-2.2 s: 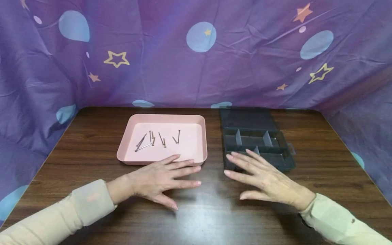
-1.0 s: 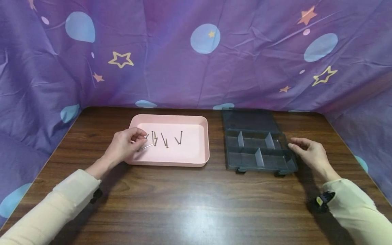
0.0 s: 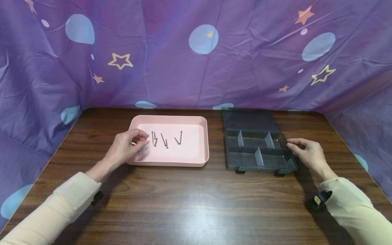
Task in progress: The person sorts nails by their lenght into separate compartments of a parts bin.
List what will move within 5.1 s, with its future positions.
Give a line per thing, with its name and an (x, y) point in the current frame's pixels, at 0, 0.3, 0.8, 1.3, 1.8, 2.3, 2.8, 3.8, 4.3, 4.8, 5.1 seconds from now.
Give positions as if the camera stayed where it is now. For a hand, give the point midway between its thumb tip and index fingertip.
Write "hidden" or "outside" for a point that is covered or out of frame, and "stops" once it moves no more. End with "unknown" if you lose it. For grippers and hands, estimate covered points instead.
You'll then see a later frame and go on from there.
long silver nail: (146, 148) (146, 148) (146, 148) (146, 148) (146, 148) (146, 148) (148, 148) (149, 147) (149, 141) (157, 135) (160, 133)
left hand: (155, 139) (154, 140) (153, 141) (152, 144) (151, 147) (151, 147) (150, 148) (152, 147) (153, 141) (160, 137) (163, 136)

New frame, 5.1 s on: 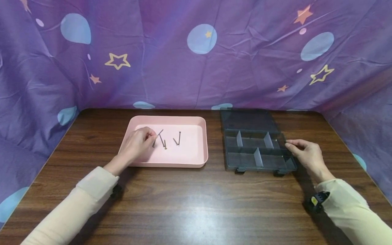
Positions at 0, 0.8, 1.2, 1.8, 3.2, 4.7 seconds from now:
long silver nail: (159, 134) (164, 131) (172, 129) (215, 129) (258, 140) hidden
left hand: (162, 136) (167, 132) (176, 132) (216, 132) (258, 141) (244, 140)

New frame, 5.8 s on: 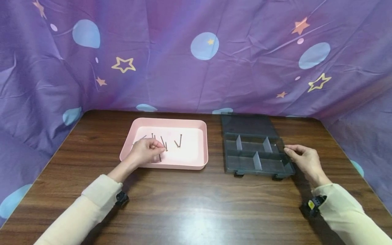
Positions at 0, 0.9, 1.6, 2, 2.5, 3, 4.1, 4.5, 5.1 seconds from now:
long silver nail: (160, 156) (160, 156) (159, 153) (159, 153) (160, 151) (160, 148) (195, 133) (224, 132) (245, 134)
left hand: (170, 148) (166, 156) (166, 157) (165, 156) (163, 157) (163, 155) (199, 138) (227, 138) (248, 140)

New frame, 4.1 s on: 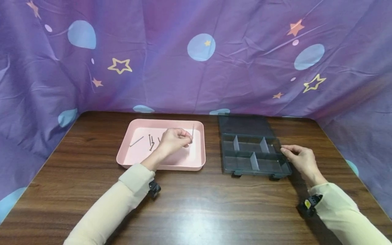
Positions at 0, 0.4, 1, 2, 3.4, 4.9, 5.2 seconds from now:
long silver nail: (192, 133) (221, 133) (242, 134) (252, 144) (251, 148) stops
left hand: (197, 139) (224, 138) (245, 141) (249, 145) (230, 143) (148, 135) (148, 136)

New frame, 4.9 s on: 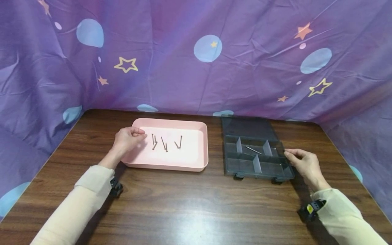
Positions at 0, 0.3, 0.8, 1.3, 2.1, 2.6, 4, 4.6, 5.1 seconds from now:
long silver nail: (141, 140) (141, 140) (141, 140) (141, 140) (144, 141) (144, 141) (146, 140) (147, 137) (157, 135)
left hand: (152, 134) (151, 135) (150, 137) (150, 136) (150, 138) (149, 139) (151, 141) (152, 136) (164, 132)

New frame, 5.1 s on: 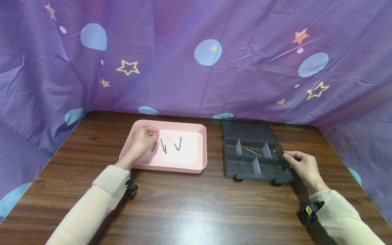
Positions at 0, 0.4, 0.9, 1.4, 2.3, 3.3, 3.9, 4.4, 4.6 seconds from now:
long silver nail: (158, 136) (188, 135) (228, 137) (243, 141) (248, 146) (248, 152) stops
left hand: (165, 133) (194, 131) (233, 133) (248, 135) (252, 144) (244, 141) (196, 133) (161, 136) (158, 138)

